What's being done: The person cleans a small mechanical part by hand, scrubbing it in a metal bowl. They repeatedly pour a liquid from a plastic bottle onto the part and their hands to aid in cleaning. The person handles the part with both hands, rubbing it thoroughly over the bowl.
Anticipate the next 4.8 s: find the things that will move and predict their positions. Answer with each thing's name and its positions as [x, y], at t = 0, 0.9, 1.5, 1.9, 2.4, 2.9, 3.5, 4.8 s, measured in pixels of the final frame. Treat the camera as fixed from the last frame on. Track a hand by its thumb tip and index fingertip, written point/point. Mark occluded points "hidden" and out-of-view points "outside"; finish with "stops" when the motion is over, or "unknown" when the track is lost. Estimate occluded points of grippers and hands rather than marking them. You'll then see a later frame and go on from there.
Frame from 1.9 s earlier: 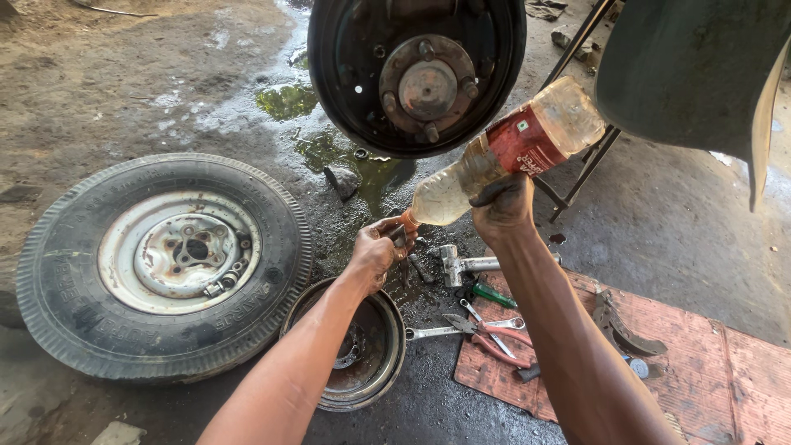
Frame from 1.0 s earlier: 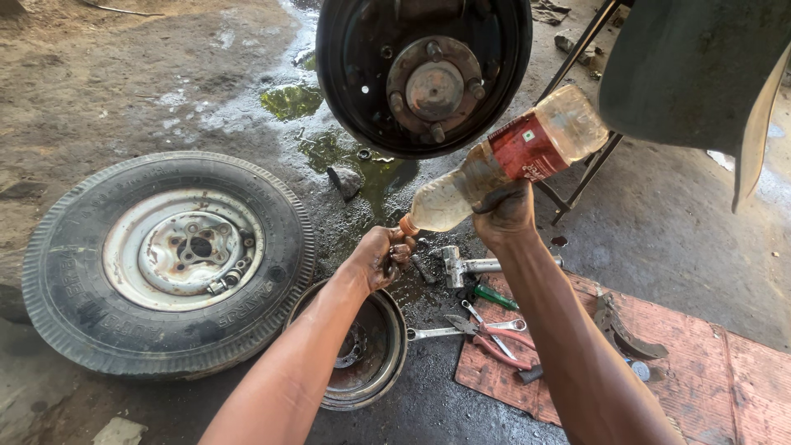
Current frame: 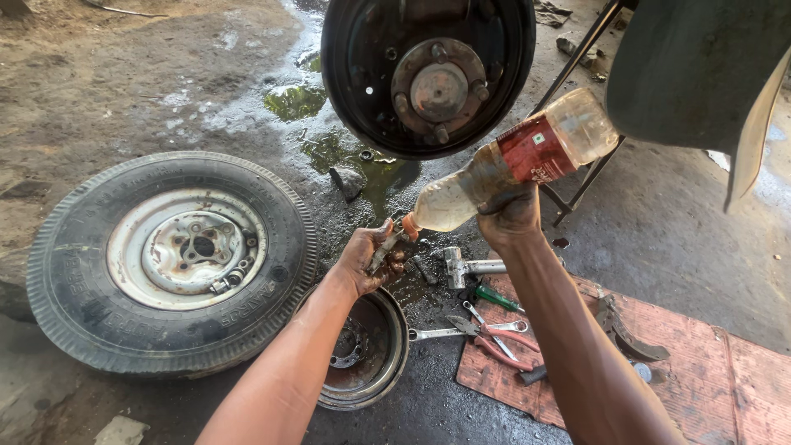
plastic bottle with red label: [513, 164] [502, 167] [515, 158] [526, 148] [518, 153] [526, 149] [523, 151] [495, 156]
metal brake adjuster lever: [384, 251] [389, 241] [394, 248] [398, 247] [401, 249] [403, 235] [401, 236] [374, 231]
left hand: [389, 219]/[409, 232] [383, 222]/[390, 230] [385, 216]/[420, 235] [394, 217]/[418, 226] [395, 225]/[419, 233] [414, 226]/[416, 232] [401, 228]/[403, 208] [366, 223]/[369, 219]
right hand: [488, 183]/[494, 158] [477, 190]/[477, 160] [486, 186]/[486, 144] [490, 181]/[498, 135] [487, 183]/[493, 136] [492, 186]/[501, 138] [494, 177]/[500, 141] [470, 188]/[469, 157]

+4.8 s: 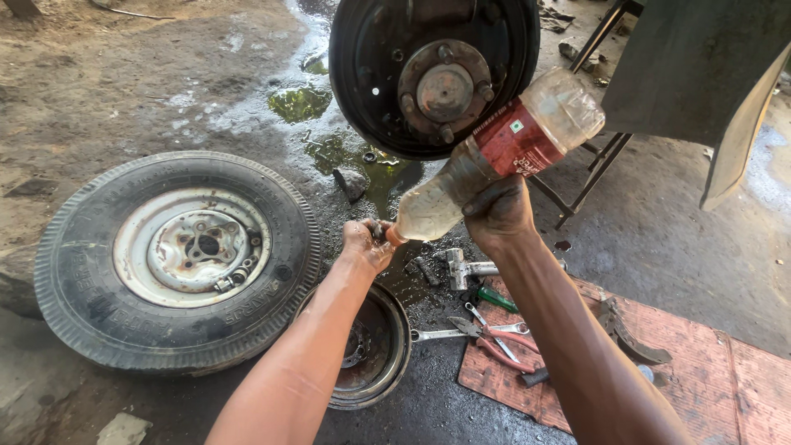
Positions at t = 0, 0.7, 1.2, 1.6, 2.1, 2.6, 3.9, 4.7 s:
plastic bottle with red label: [498, 157] [503, 159] [513, 149] [526, 141] [536, 166] [528, 178] [481, 196] [531, 196]
metal brake adjuster lever: [377, 232] [383, 241] [405, 249] [413, 242] [410, 225] [374, 240] [240, 288] [224, 297]
left hand: [369, 224]/[373, 220] [374, 225]/[386, 231] [406, 250]/[419, 241] [420, 249]/[425, 253] [414, 230]/[420, 229] [381, 243]/[386, 230] [236, 286]/[247, 268] [420, 243]/[415, 230]
right hand: [473, 189]/[472, 158] [474, 185]/[476, 152] [482, 176]/[486, 143] [496, 166]/[500, 127] [555, 152]/[541, 143] [550, 177]/[534, 179] [514, 191]/[492, 183] [552, 189]/[534, 192]

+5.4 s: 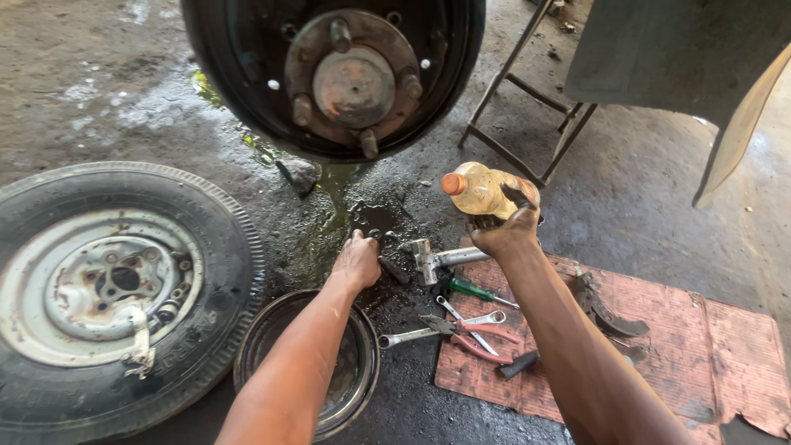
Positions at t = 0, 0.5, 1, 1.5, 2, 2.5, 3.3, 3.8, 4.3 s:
plastic bottle with red label: [488, 193] [487, 192] [494, 187] [478, 183] [462, 180] [452, 185] [434, 196] [442, 189] [440, 183]
small black brake part: hidden [350, 245] [364, 256] [360, 264] [346, 257] [340, 271] [339, 286] [337, 282] [339, 272]
left hand: [368, 262]/[373, 252] [345, 236]/[353, 234] [364, 244]/[372, 240] [352, 248]/[371, 237] [339, 246]/[355, 242] [338, 249]/[343, 257] [324, 230]/[355, 260] [306, 227]/[350, 251] [306, 229]/[335, 242]
right hand: [515, 187]/[496, 190] [510, 186]/[494, 186] [480, 188]/[481, 182] [458, 193]/[470, 194] [442, 212]/[446, 190] [425, 213]/[424, 184] [409, 209]/[407, 193] [419, 210]/[427, 201] [432, 188]/[426, 189]

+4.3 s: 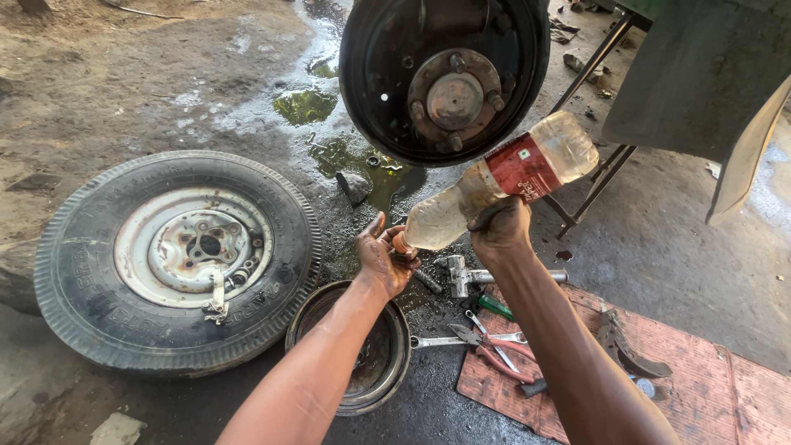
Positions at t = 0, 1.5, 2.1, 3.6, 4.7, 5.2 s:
plastic bottle with red label: [499, 183] [514, 178] [526, 188] [506, 208] [518, 211] [546, 200]
small black brake part: [400, 253] [400, 251] [415, 233] [331, 231] [213, 288] [213, 288]
left hand: [379, 214]/[401, 228] [396, 238]/[409, 240] [417, 216]/[428, 220] [344, 248]/[347, 232] [359, 244]/[360, 238] [406, 250]/[412, 245]
right hand: [491, 188]/[488, 186] [510, 176]/[510, 178] [545, 175]/[521, 170] [530, 204]/[512, 196] [554, 203]/[528, 200] [573, 202]/[550, 204]

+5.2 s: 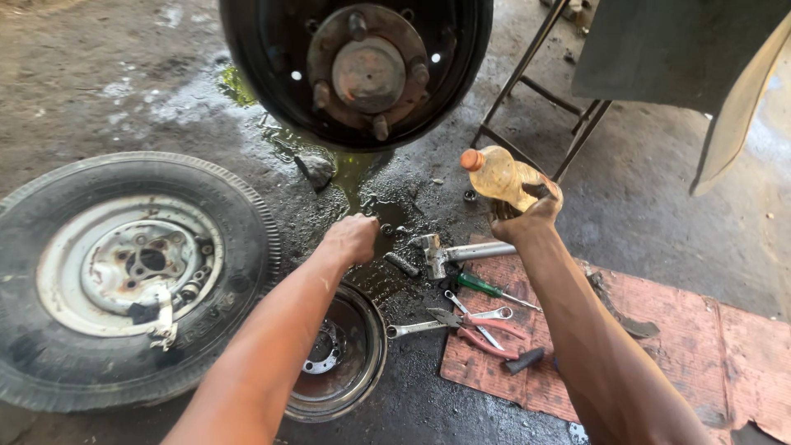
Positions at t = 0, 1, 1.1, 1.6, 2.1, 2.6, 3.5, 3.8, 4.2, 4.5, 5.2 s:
plastic bottle with red label: [509, 178] [521, 178] [522, 176] [527, 175] [514, 176] [520, 194] [495, 162] [490, 166] [488, 162] stops
small metal pin: hidden hidden hidden hidden [430, 198] [391, 226] [384, 252] [384, 246] [381, 240] [385, 258] [379, 249]
left hand: [362, 247]/[370, 240] [397, 220]/[402, 221] [413, 208]/[413, 216] [430, 208]/[429, 214] [430, 204]/[435, 207] [390, 217]/[396, 232] [380, 236]/[394, 241] [376, 241]/[399, 238] [375, 237]/[394, 241] [380, 244]/[399, 242] [375, 248]/[383, 238]
right hand: [537, 180]/[515, 182] [539, 181]/[509, 171] [540, 180]/[512, 172] [548, 188]/[516, 178] [536, 185]/[508, 169] [524, 199]/[514, 176] [474, 175]/[474, 167] [471, 177]/[474, 171] [467, 178]/[487, 167] [471, 176]/[492, 170] [464, 169]/[472, 166]

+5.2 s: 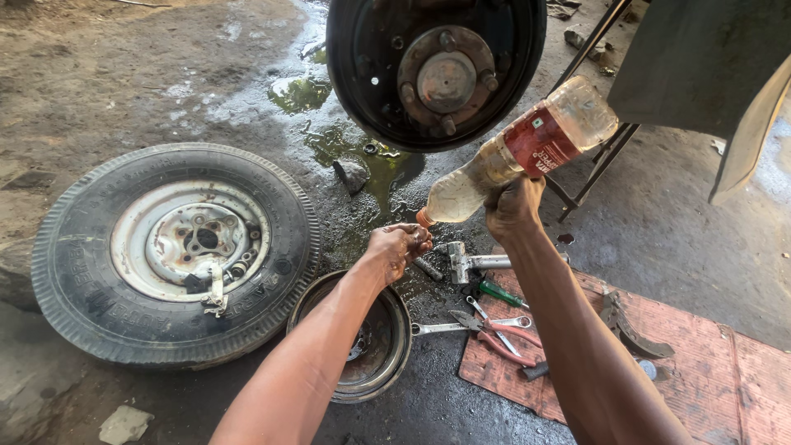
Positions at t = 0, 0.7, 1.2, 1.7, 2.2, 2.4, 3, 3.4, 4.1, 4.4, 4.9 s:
plastic bottle with red label: [522, 153] [514, 153] [518, 152] [513, 150] [513, 151] [514, 151] [511, 152] [516, 150] [491, 169] [500, 172] [513, 202]
small metal pin: [414, 236] [418, 243] [412, 230] [408, 225] [405, 224] [409, 228] [405, 229] [400, 224] [400, 218] [386, 209] [381, 212]
left hand: [411, 234]/[418, 226] [414, 227]/[428, 229] [411, 219]/[426, 225] [404, 226]/[417, 220] [392, 214]/[418, 220] [408, 225]/[423, 216] [401, 226]/[414, 217] [398, 220]/[406, 217] [405, 214]/[408, 204] [387, 200]/[392, 200] [385, 206]/[386, 205]
right hand: [502, 162]/[508, 161] [496, 173]/[509, 160] [503, 168]/[512, 164] [496, 170]/[514, 165] [492, 170]/[518, 168] [494, 171]/[519, 170] [488, 173]/[511, 167] [496, 172]/[503, 169] [499, 166]/[487, 166] [521, 178]/[494, 171] [534, 209]/[513, 191]

